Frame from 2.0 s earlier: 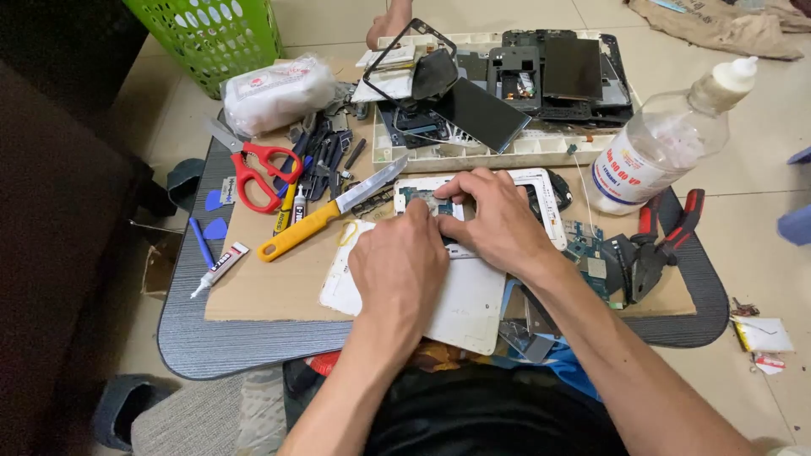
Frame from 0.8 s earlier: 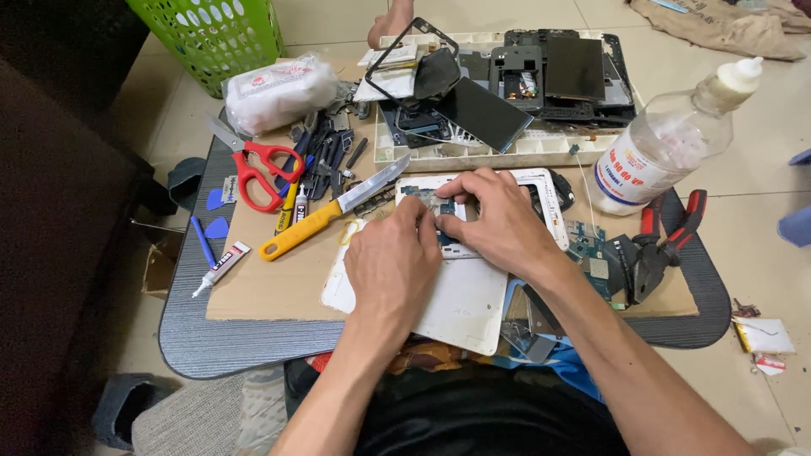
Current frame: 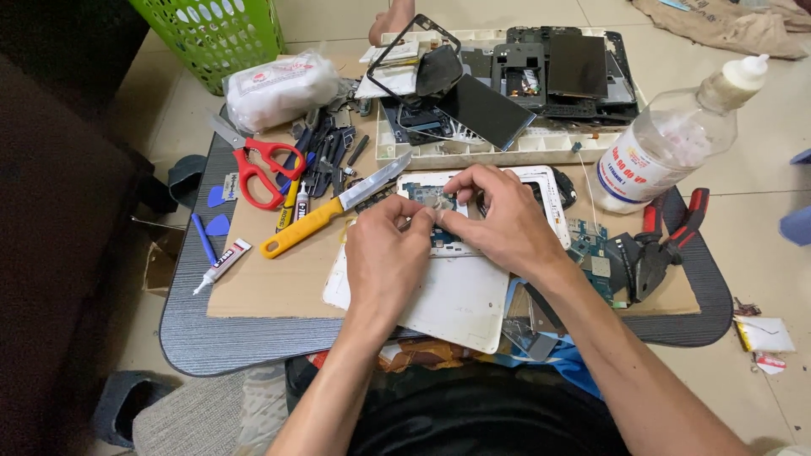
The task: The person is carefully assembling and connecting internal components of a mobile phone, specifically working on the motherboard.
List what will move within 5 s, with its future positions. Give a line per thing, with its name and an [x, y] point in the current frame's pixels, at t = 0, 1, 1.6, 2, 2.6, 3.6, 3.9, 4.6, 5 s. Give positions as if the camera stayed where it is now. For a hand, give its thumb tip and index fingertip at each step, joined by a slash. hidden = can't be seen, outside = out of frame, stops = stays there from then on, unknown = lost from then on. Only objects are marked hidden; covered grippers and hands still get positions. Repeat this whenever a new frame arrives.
right hand: [441, 217]/[448, 196] [447, 211]/[447, 213] [430, 218]/[453, 209] [425, 222]/[449, 207] [432, 223]/[450, 205] stops

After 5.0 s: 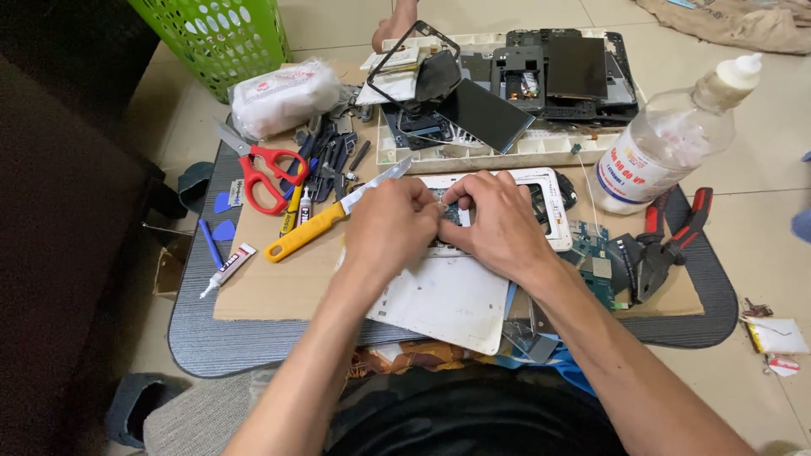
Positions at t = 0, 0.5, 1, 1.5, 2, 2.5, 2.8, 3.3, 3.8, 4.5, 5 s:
left hand: [431, 211]/[431, 219] [423, 212]/[423, 223] [417, 222]/[419, 232] [421, 207]/[418, 217] [426, 214]/[422, 216] [429, 210]/[427, 215] [437, 213]/[434, 217] [426, 208]/[423, 211] [413, 213]/[416, 220] [429, 219]/[425, 226] [409, 218]/[413, 222]
right hand: [432, 224]/[448, 207] [425, 222]/[447, 206] [431, 224]/[446, 206] [428, 221]/[446, 206] [432, 225]/[447, 206] [433, 229]/[447, 207] [436, 228]/[448, 207] [434, 225]/[450, 208] [432, 222]/[451, 199] [425, 219]/[447, 201] [457, 204]/[458, 207]

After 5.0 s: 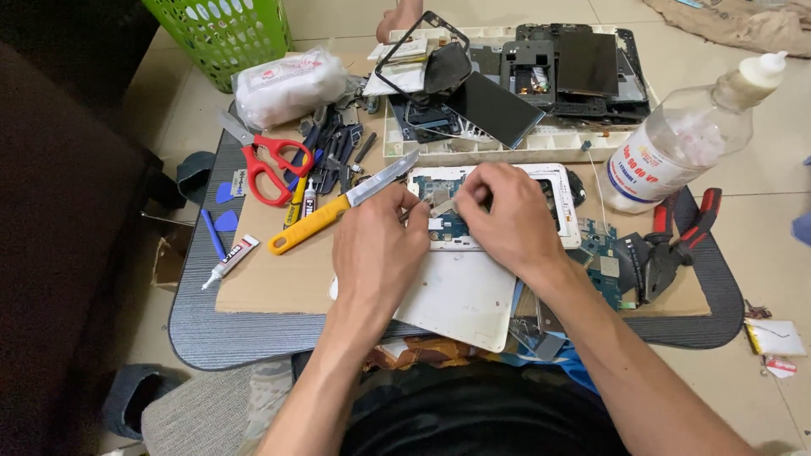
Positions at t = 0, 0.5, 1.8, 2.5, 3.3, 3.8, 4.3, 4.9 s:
left hand: [415, 211]/[420, 216] [431, 220]/[429, 227] [426, 220]/[423, 224] [413, 219]/[414, 224] [424, 228]/[426, 242] [430, 224]/[421, 227] stops
right hand: [464, 198]/[465, 202] [450, 209]/[445, 203] [441, 208]/[455, 206] [442, 207]/[457, 207] [442, 211]/[457, 207] [442, 209]/[455, 203] [442, 208]/[452, 211] [443, 207]/[454, 211]

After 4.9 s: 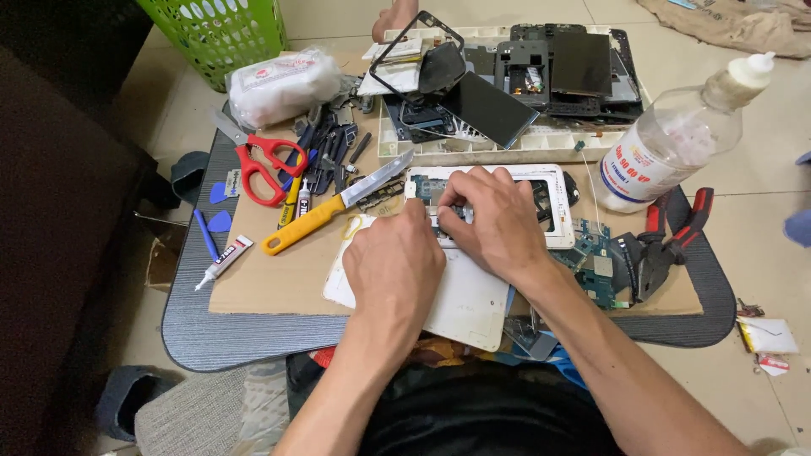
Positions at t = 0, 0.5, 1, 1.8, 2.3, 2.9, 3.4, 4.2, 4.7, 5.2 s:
right hand: [436, 208]/[447, 212] [433, 210]/[448, 214] [431, 206]/[448, 213] [433, 209]/[448, 212] [434, 209]/[449, 214] [431, 211]/[448, 215] [430, 210]/[448, 216] [431, 208]/[448, 213] [432, 210]/[447, 214] [456, 213]/[457, 207]

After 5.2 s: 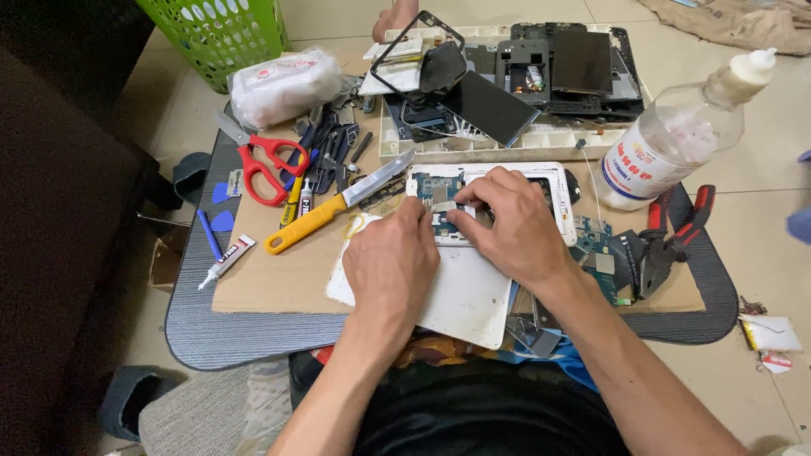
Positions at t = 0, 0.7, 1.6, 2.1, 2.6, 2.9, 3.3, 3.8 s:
thin metal tweezers: hidden hidden hidden [405, 233] [407, 225] [409, 222] [407, 214] [405, 193]
left hand: [421, 217]/[419, 227] [419, 219]/[417, 227] [425, 224]/[422, 229] [424, 225]/[424, 227] [428, 222]/[433, 223] [432, 219]/[435, 218] [422, 205]/[424, 195] [425, 199]/[408, 160]
right hand: [456, 212]/[457, 205] [451, 215]/[451, 207] [451, 215]/[450, 207] [461, 210]/[452, 194] [455, 218]/[438, 203] [455, 207]/[449, 205] [460, 204]/[468, 203] [454, 196]/[448, 198]

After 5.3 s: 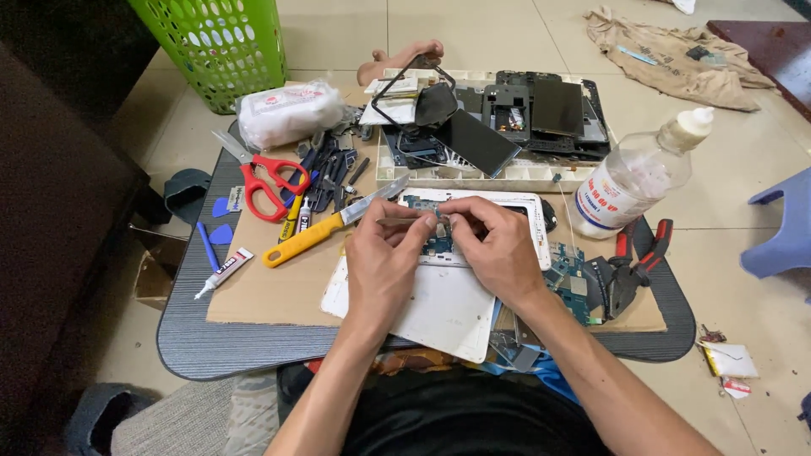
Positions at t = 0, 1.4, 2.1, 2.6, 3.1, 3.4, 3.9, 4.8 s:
small silver metal shield plate: [441, 217] [433, 229] [450, 215] [443, 233] [446, 233] [452, 232] [448, 224] [446, 223]
thin metal tweezers: [400, 219] [371, 222] [388, 223] [415, 224] [419, 226] [426, 233] [433, 241] [429, 242]
left hand: [431, 220]/[416, 214] [398, 213]/[390, 216] [417, 214]/[407, 218] [441, 222]/[433, 223] [442, 221]/[434, 224] [452, 230]/[445, 234] [463, 238]/[455, 240] [456, 241]/[448, 240]
right hand: [457, 221]/[439, 211] [435, 240]/[438, 224] [452, 231]/[437, 187] [467, 210]/[425, 201] [486, 200]/[434, 208] stops

